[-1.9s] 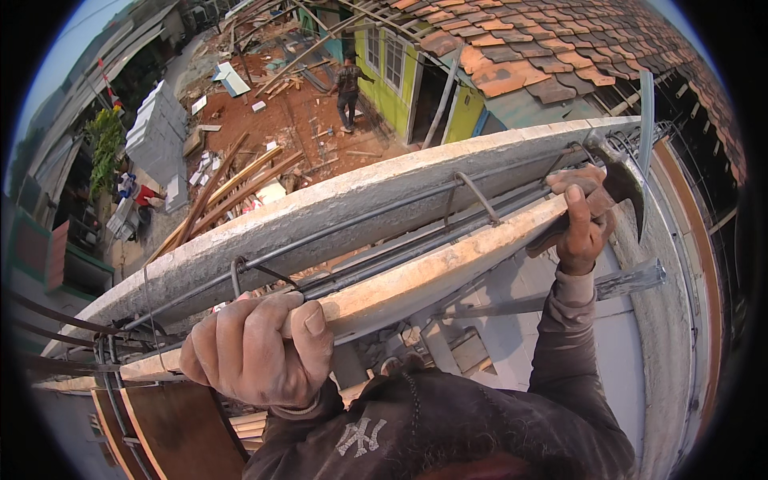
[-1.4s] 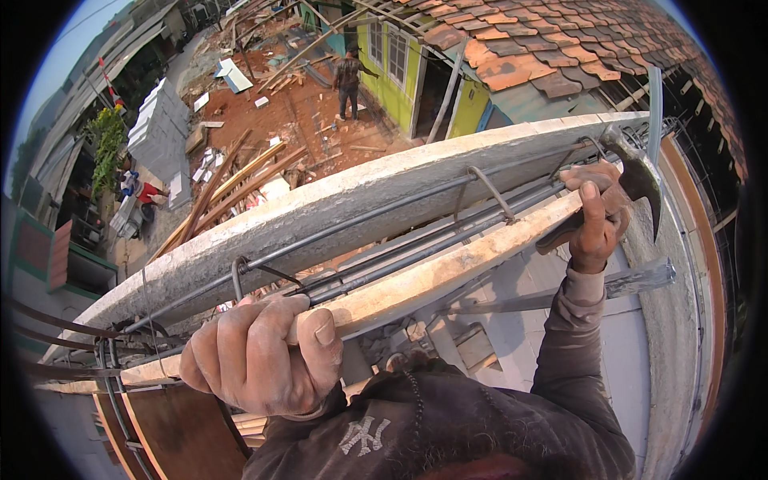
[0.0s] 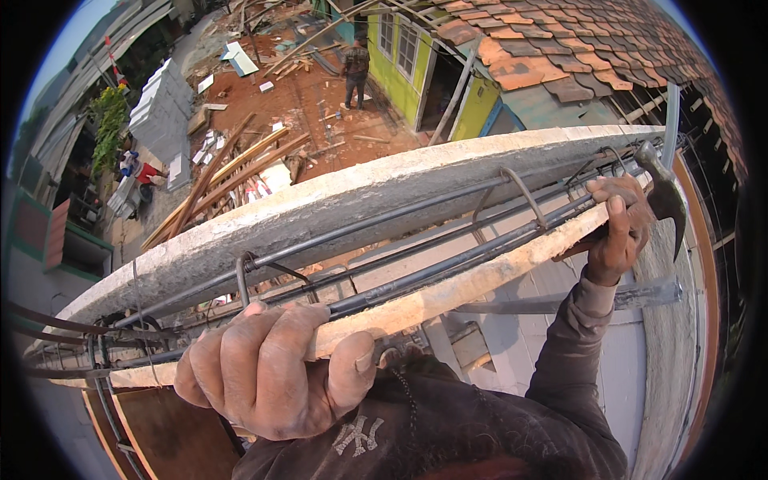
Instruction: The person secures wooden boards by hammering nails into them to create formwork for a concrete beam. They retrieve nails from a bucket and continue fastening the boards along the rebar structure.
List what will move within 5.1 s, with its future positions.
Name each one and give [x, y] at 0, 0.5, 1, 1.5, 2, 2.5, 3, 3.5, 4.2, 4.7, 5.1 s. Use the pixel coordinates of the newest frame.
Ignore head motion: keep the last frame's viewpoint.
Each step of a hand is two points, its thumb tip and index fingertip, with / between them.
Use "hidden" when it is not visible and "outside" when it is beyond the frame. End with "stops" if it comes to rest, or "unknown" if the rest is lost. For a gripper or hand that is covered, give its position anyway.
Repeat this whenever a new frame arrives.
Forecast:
claw hammer: [630, 214] [625, 213] [573, 298] [498, 324] [513, 310] [567, 331] hidden hidden [484, 353] [493, 326] [496, 334]
long pale wooden board: [444, 298] [448, 290] [498, 256] [499, 242] [504, 220] [496, 230] [470, 282] [440, 311] [430, 301] [436, 308] [437, 304]
left hand: [379, 324]/[305, 320] [334, 305]/[300, 310] [295, 260]/[284, 290] [297, 261]/[279, 285] [273, 257]/[264, 265] [270, 264]/[262, 270] [301, 258]/[291, 289] [323, 286]/[305, 299] [336, 287]/[311, 297] stops
right hand: [617, 203]/[600, 193] [611, 196]/[593, 184] [562, 289]/[543, 282] [505, 287]/[497, 301] [527, 266]/[524, 286] [583, 300]/[556, 327] [496, 397]/[495, 401] [491, 412]/[488, 417] [489, 357]/[480, 365] [503, 327]/[494, 337] [506, 332]/[498, 343]

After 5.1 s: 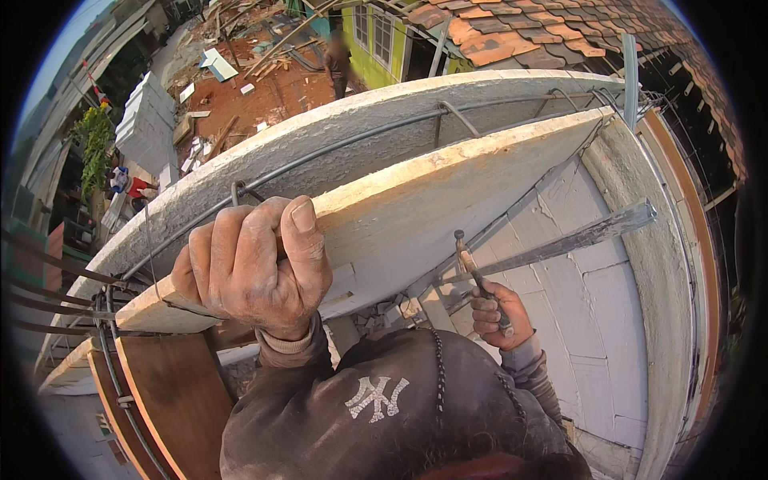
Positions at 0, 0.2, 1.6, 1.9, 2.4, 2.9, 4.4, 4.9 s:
claw hammer: [480, 281] [489, 277] [499, 272] [498, 274] [504, 274] [509, 285] [494, 276] [500, 280]
left hand: [305, 191]/[287, 209] [297, 196]/[283, 211] [303, 196]/[290, 214] [303, 193]/[291, 215] [305, 192]/[290, 215] [307, 191]/[291, 213] [305, 194]/[291, 212] [284, 190]/[277, 211]
right hand: [490, 279]/[482, 289] [501, 285]/[491, 293] [512, 294]/[498, 298] [510, 294]/[495, 297] [514, 294]/[503, 299] [515, 301]/[507, 307] [506, 294]/[504, 303] [509, 296]/[503, 305]

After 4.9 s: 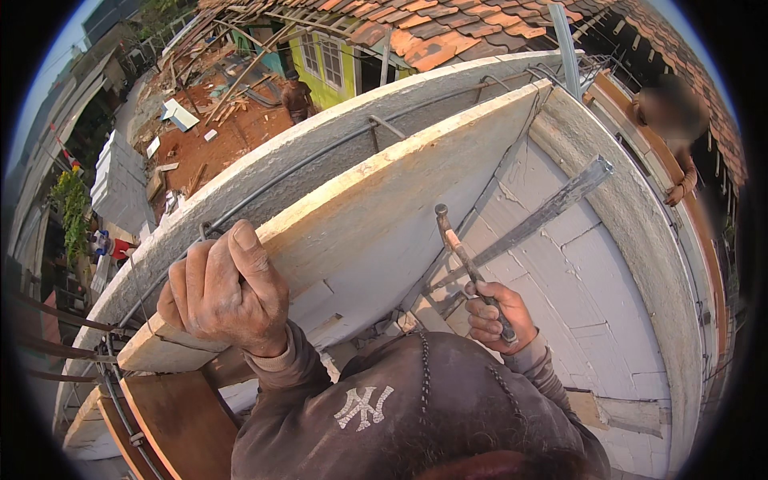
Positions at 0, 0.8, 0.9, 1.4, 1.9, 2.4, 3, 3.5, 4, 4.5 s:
claw hammer: [472, 270] [495, 278] [508, 281] [658, 200] [554, 244] [395, 315] [407, 311] [419, 310] stops
long pale wooden board: [354, 210] [367, 164] [373, 158] [387, 162] stops
left hand: [243, 220]/[242, 241] [218, 213]/[222, 238] [219, 213]/[220, 231] [678, 168]/[673, 189] [580, 248]/[549, 263] [412, 305]/[403, 323] [422, 307]/[412, 323] [430, 310]/[423, 322] [432, 317]/[426, 329] [435, 313]/[427, 321]
right hand: [484, 283]/[479, 293] [495, 303]/[497, 313] [508, 313]/[507, 319] [674, 246]/[648, 247] [668, 164]/[675, 171] [681, 168]/[670, 162] [660, 140]/[654, 133] [674, 170]/[670, 163] [672, 163]/[670, 153] [697, 158]/[691, 149]

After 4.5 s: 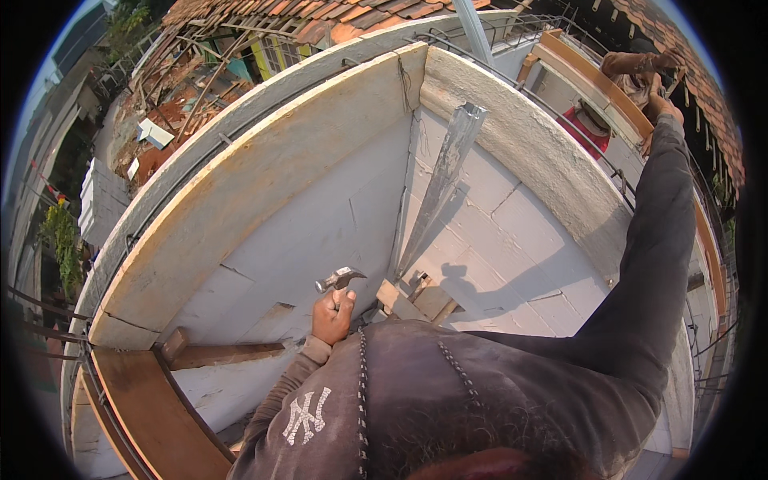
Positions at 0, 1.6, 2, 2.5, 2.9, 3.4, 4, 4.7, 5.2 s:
claw hammer: [337, 296] [408, 18] [585, 185] [688, 328] [699, 360] [688, 356] stops
handful of nails: hidden [505, 387] [455, 424] [475, 413] [486, 416] [512, 442] [529, 435] [612, 444] [633, 443]
left hand: [351, 294]/[348, 302] outside [615, 179]/[636, 188] [699, 362]/[689, 338] [692, 370]/[696, 354] [685, 365]/[687, 355] [688, 359]/[690, 356] [681, 357]/[688, 344] [689, 353]/[690, 344]
right hand: [668, 103]/[660, 93] [524, 385]/[522, 373] [470, 425]/[471, 416] [489, 417]/[491, 409] [497, 423]/[500, 415] [521, 450]/[524, 444] [535, 442]/[540, 435] [619, 447]/[622, 439] [639, 445]/[641, 439]

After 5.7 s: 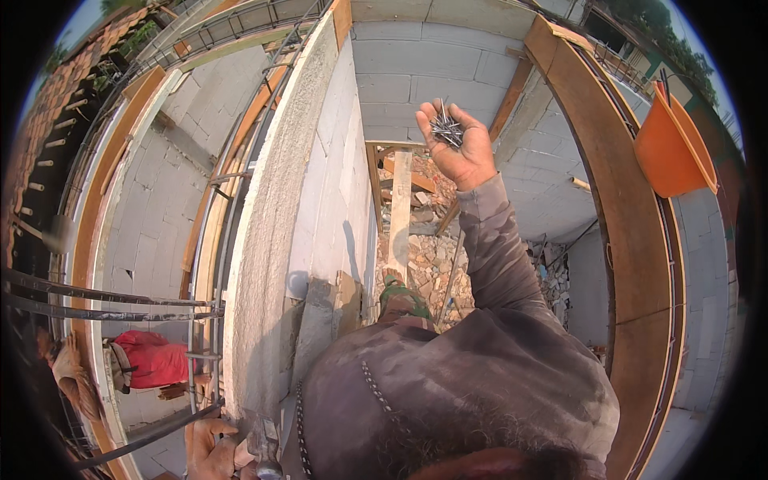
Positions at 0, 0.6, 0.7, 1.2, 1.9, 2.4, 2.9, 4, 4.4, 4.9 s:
claw hammer: [246, 454] [247, 431] [251, 433] [257, 434] [226, 431] [233, 383] [194, 393] [426, 66] [419, 130] [423, 145]
handful of nails: [448, 128] [674, 76] [695, 77] hidden hidden hidden hidden hidden hidden hidden
left hand: [254, 466]/[242, 437] [246, 444]/[234, 420] [248, 444]/[235, 419] [251, 448]/[236, 417] [244, 430]/[231, 424] [261, 388]/[255, 381] [233, 398]/[235, 384] [466, 60]/[457, 64] [442, 117]/[442, 123] [435, 131]/[437, 136]
right hand: [456, 108]/[441, 104] [665, 40]/[661, 41] [691, 69]/[687, 68] [692, 106]/[691, 110] [366, 351]/[357, 335] [292, 433]/[300, 411] [683, 265]/[684, 260] [656, 262]/[668, 264] [657, 281]/[668, 281] [656, 285]/[668, 281]

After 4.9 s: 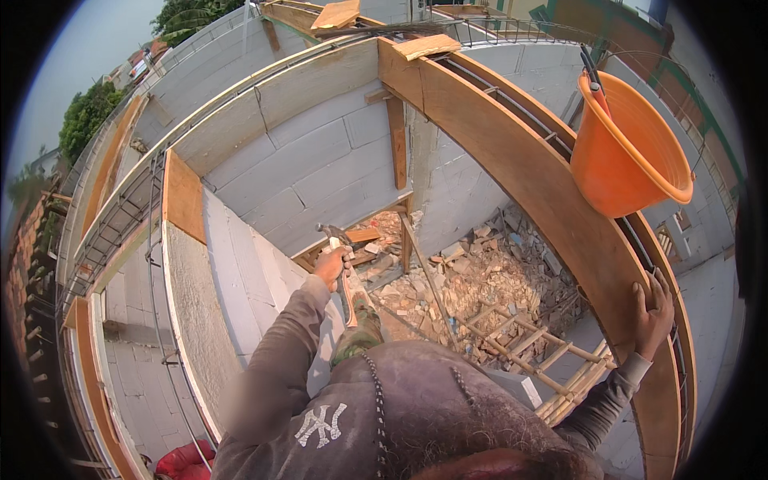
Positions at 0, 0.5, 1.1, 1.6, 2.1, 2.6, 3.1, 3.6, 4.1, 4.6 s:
claw hammer: [342, 271] [345, 234] [354, 172] [372, 153] [377, 131] [400, 110] [435, 162] [448, 206] stops
small rectangular plywood offcut: [426, 47] [426, 47] [426, 47] [426, 47] [426, 47] [426, 47] [449, 64] [484, 79] [500, 97] [503, 99]
left hand: [344, 249]/[349, 251] [352, 216]/[354, 219] [366, 157]/[368, 164] [386, 134]/[389, 144] [391, 113]/[393, 123] [399, 98]/[408, 101] [451, 56]/[437, 57] [483, 60]/[472, 68] [493, 79]/[487, 83] [496, 80]/[491, 85]
right hand: [642, 286]/[653, 271] [649, 309]/[658, 292] [653, 323]/[661, 312] [652, 323]/[664, 307] [633, 322]/[657, 322] [376, 131]/[380, 139] [406, 175]/[404, 184] [417, 214]/[417, 218] [416, 220]/[418, 223] [414, 218]/[422, 218]

